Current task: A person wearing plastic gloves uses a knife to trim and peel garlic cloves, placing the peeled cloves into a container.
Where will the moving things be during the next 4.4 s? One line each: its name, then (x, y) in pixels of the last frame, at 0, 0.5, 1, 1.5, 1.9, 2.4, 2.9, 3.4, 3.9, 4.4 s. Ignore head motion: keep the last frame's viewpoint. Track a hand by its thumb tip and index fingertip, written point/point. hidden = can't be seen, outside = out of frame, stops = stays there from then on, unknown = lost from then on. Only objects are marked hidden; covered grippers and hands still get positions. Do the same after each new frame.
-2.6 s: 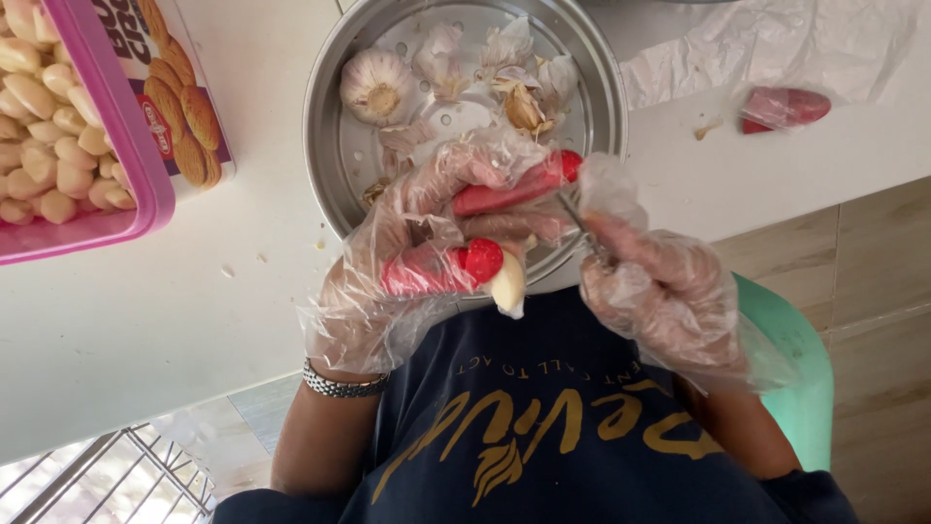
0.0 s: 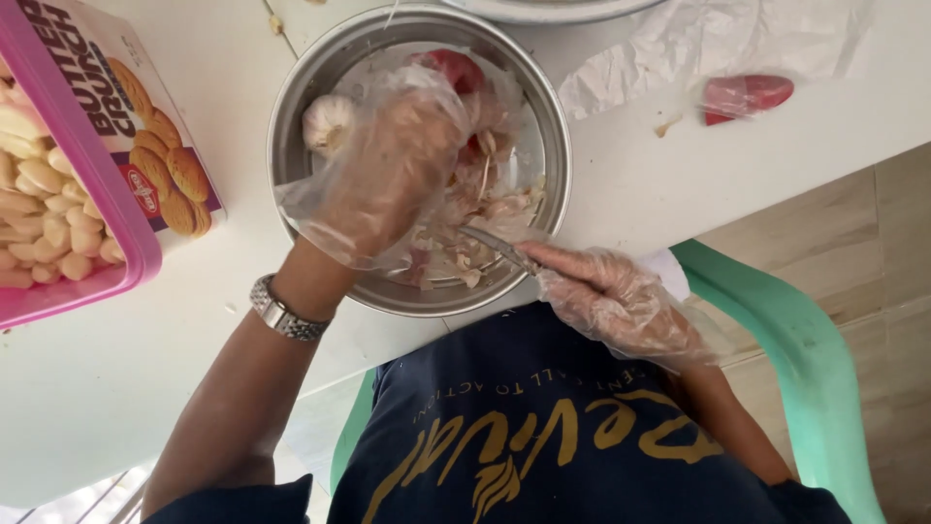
small paring knife: (516, 258) (532, 243) (530, 239) (517, 227) (498, 248) (492, 244) (476, 259) (493, 247) stops
partial garlic bulb with stem: (347, 111) (347, 111) (347, 111) (395, 125) (407, 193) (391, 188) (384, 173) (392, 199) (398, 179) (423, 186)
left hand: (337, 187)/(408, 118) (376, 167)/(391, 144) (311, 230)/(294, 193) (400, 213)/(412, 155) (395, 209)/(427, 157) (371, 195)/(417, 150) (387, 184)/(389, 148) (390, 177)/(418, 153) (380, 176)/(403, 146) (408, 204)/(404, 161)
right hand: (554, 292)/(523, 249) (558, 294)/(524, 240) (560, 280)/(530, 227) (549, 288)/(525, 226) (538, 303)/(496, 235) (529, 300)/(500, 246) (539, 309)/(512, 280) (545, 289)/(512, 248) (546, 290)/(519, 251) (526, 281)/(501, 230)

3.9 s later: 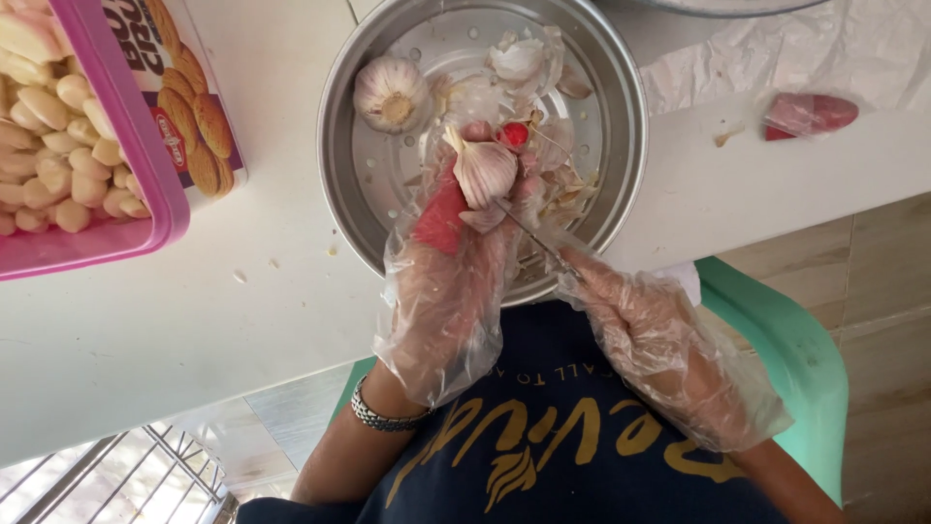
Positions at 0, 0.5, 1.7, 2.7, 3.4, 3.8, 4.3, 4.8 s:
small paring knife: (544, 247) (551, 245) (568, 251) (556, 244) (556, 241) (560, 246) (546, 258) (609, 227)
partial garlic bulb with stem: (484, 170) (499, 178) (513, 170) (466, 172) (485, 175) (500, 169) (517, 174) (504, 169)
left hand: (450, 161)/(479, 131) (469, 193)/(465, 145) (487, 192)/(482, 144) (502, 174)/(488, 141) (493, 185)/(489, 176) (534, 179)/(527, 150) (511, 170)/(537, 169) (506, 164)/(510, 169)
right hand: (591, 297)/(568, 254) (579, 288)/(559, 232) (595, 296)/(553, 261) (587, 282)/(553, 248) (577, 265)/(553, 249) (560, 269)/(560, 300) (544, 280)/(588, 334) (622, 253)/(589, 246)

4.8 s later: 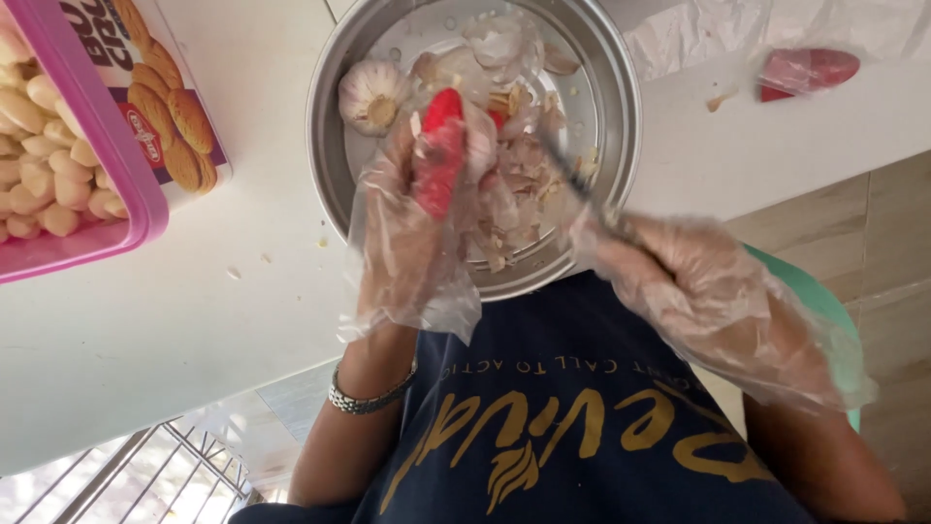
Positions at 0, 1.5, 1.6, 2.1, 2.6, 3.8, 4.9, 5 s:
small paring knife: (594, 201) (498, 218) (505, 211) (534, 176) (565, 153) (523, 193) (509, 198) (511, 189)
partial garlic bulb with stem: (468, 143) (446, 57) stops
slender garlic clove: hidden (483, 185) (493, 182) (491, 200) (486, 193) (500, 226) (491, 207) (491, 200)
left hand: (466, 136)/(474, 141) (451, 200)/(476, 156) (463, 202)/(483, 162) (467, 223)/(489, 178) (428, 215)/(479, 159) (469, 231)/(483, 186) (469, 242)/(477, 164) (470, 251)/(477, 166)
right hand: (608, 226)/(575, 222) (527, 262)/(523, 164) (530, 257)/(515, 173) (573, 228)/(546, 174) (591, 215)/(575, 141) (563, 231)/(511, 186) (540, 242)/(551, 265) (542, 235)/(539, 246)

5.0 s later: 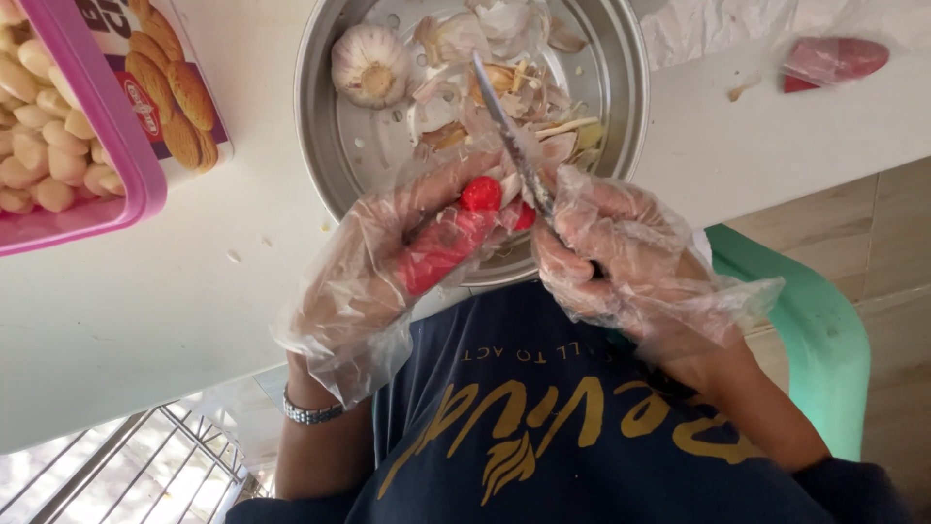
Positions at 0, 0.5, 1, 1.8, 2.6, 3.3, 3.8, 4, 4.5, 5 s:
small paring knife: (532, 180) (578, 149) (596, 163) (589, 169) (656, 176) (608, 199) (622, 150) (621, 156) (534, 203) (534, 223)
partial garlic bulb with stem: (457, 39) (457, 39) (457, 39) (457, 39) (457, 39) (457, 39) (505, 73) (572, 150) (534, 183) (537, 204)
slender garlic clove: (511, 191) (480, 204) (487, 218) hidden hidden hidden hidden hidden hidden hidden
left hand: (486, 243)/(497, 156) (455, 218)/(499, 166) (446, 245)/(477, 184) (79, 76)/(112, 77) (533, 162)/(541, 156) (465, 103)/(463, 94) (508, 81)/(500, 59) (536, 187)/(562, 117) (519, 214)/(524, 141) (498, 197)/(523, 171)
right hand: (564, 229)/(560, 241) (604, 203)/(591, 109) (622, 208)/(605, 109) (613, 209)/(556, 156) (671, 211)/(610, 175) (632, 256)/(586, 191) (641, 206)/(630, 107) (651, 222)/(630, 106) (571, 263)/(554, 148) (557, 252)/(541, 164)

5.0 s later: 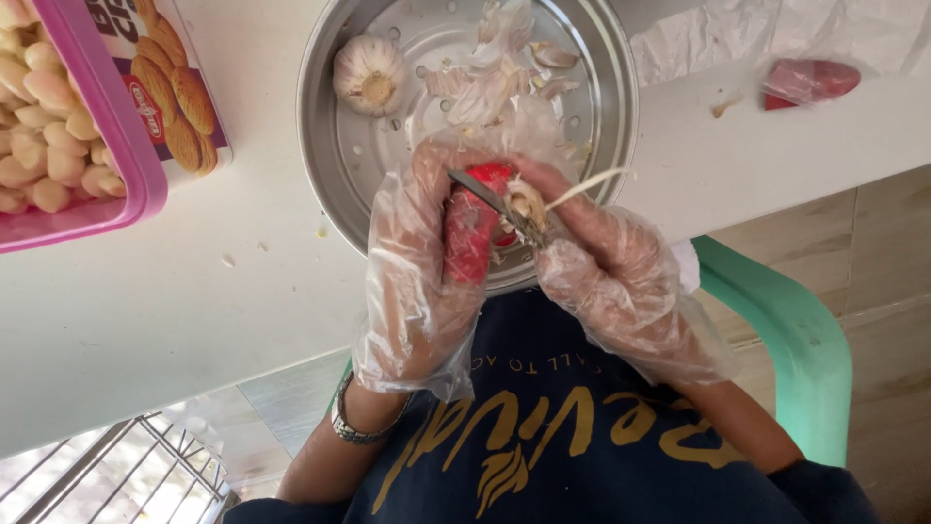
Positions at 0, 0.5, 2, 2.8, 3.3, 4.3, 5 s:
small paring knife: (521, 223) (519, 235) (577, 133) (504, 203) (509, 204) (511, 189) (539, 155)
small garlic clove: hidden hidden hidden (517, 194) (522, 199) (521, 207) (528, 176)
left hand: (486, 192)/(510, 171) (481, 212)/(504, 179) (478, 198)/(495, 172) (491, 200)/(506, 179) (514, 236)/(472, 213) (502, 210)/(511, 202) (503, 209)/(509, 192)
right hand: (543, 251)/(528, 166) (538, 262)/(521, 186) (562, 159)/(556, 166) (528, 247)/(521, 157) (519, 242)/(508, 172) (526, 252)/(522, 170) (561, 228)/(529, 161)

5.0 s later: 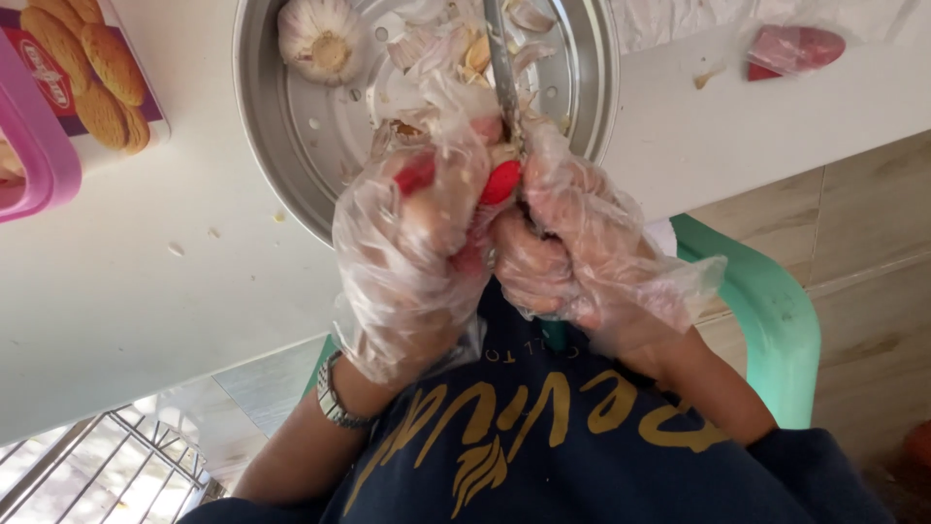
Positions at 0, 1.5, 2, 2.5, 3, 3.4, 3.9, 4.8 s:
small paring knife: (514, 131) (507, 203) (513, 156) (550, 124) (511, 180) (509, 184) (456, 190) (508, 154)
small garlic clove: (503, 154) (454, 226) (466, 129) (457, 170) (477, 182) (483, 203) (431, 177) (407, 151)
left hand: (478, 189)/(483, 171) (431, 178)/(462, 162) (479, 188)/(461, 105) (409, 200)/(428, 138) (434, 207)/(446, 146) (424, 217)/(456, 148) (374, 172)/(416, 150) (377, 172)/(418, 123)
right hand: (538, 212)/(502, 138) (552, 266)/(498, 190) (569, 217)/(511, 144) (586, 178)/(545, 99) (546, 240)/(514, 155) (541, 246)/(515, 164) (500, 249)/(486, 188) (549, 218)/(525, 137)

